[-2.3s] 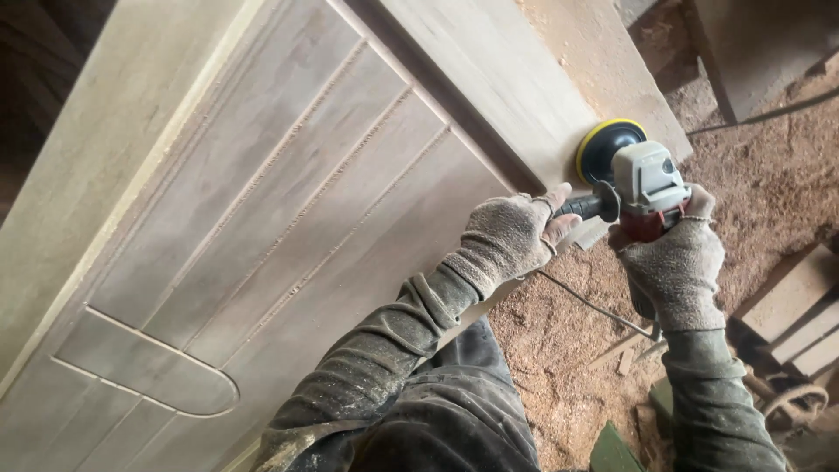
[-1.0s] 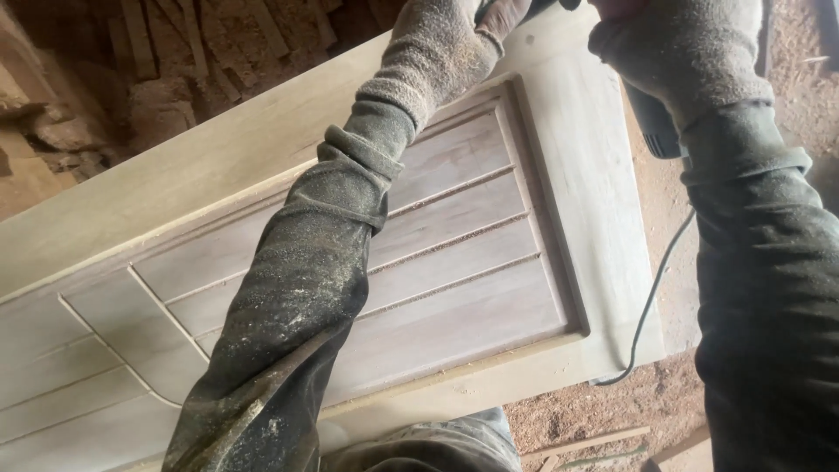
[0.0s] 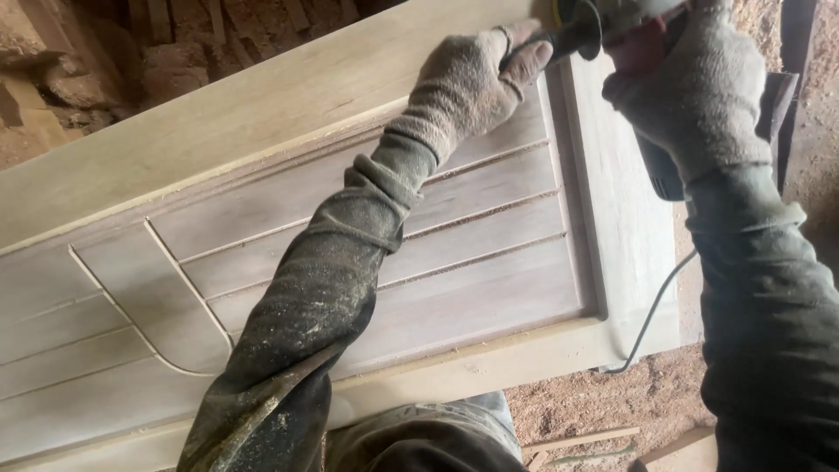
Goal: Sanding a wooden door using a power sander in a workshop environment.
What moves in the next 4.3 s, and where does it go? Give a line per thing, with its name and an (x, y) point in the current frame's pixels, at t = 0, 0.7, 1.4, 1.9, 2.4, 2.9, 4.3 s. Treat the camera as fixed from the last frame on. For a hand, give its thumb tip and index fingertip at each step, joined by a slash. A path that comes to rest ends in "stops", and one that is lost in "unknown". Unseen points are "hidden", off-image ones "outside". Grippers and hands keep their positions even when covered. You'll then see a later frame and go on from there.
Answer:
grey and red power sander with yellow-rimmed disc: (634, 29) (648, 324) (676, 162) (489, 56) outside (729, 349) (596, 382)
left hand: (543, 55)/(529, 28) (577, 330)/(579, 297) (591, 177)/(578, 137) (415, 103)/(401, 76) outside (323, 342)/(311, 319) (557, 417)/(560, 383)
right hand: (621, 48)/(664, 28) (616, 345)/(675, 331) (639, 207)/(715, 169) (508, 109)/(540, 56) (642, 17)/outside (673, 362)/(745, 354) (596, 405)/(629, 384)

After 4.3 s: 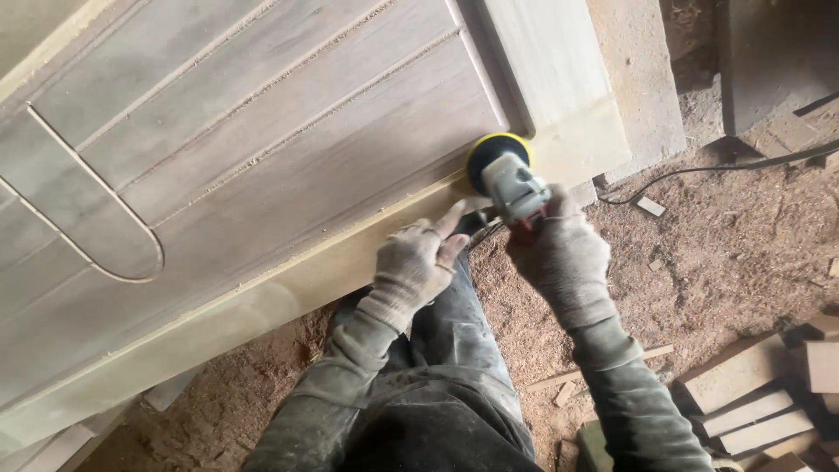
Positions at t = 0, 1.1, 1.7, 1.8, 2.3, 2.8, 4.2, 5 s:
grey and red power sander with yellow-rimmed disc: (516, 194) (481, 258) (654, 194) (637, 199) (389, 283) (395, 264) (425, 243) (560, 208)
left hand: (472, 235)/(473, 198) (430, 296)/(431, 263) (591, 215)/(594, 180) (574, 222)/(577, 186) (355, 324)/(347, 292) (355, 310)/(351, 278) (380, 283)/(381, 247) (504, 238)/(504, 197)
right hand: (528, 229)/(561, 196) (483, 293)/(506, 265) (624, 228)/(681, 206) (611, 232)/(665, 210) (401, 305)/(421, 281) (414, 293)/(434, 262) (436, 284)/(459, 241) (541, 245)/(592, 216)

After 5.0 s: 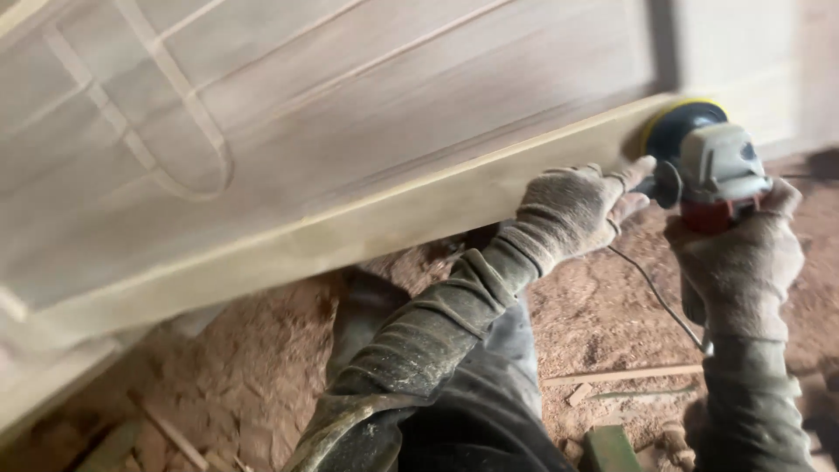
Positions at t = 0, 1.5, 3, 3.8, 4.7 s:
grey and red power sander with yellow-rimmed disc: (717, 177) (527, 222) (345, 286) (186, 363) outside
left hand: (640, 203)/(644, 156) (468, 251)/(473, 211) (315, 310)/(313, 275) (169, 467)/(161, 438) outside
right hand: (671, 221)/(750, 193) (512, 249)/(562, 229) (353, 303)/(370, 290) (190, 394)/(207, 359) outside/(697, 431)

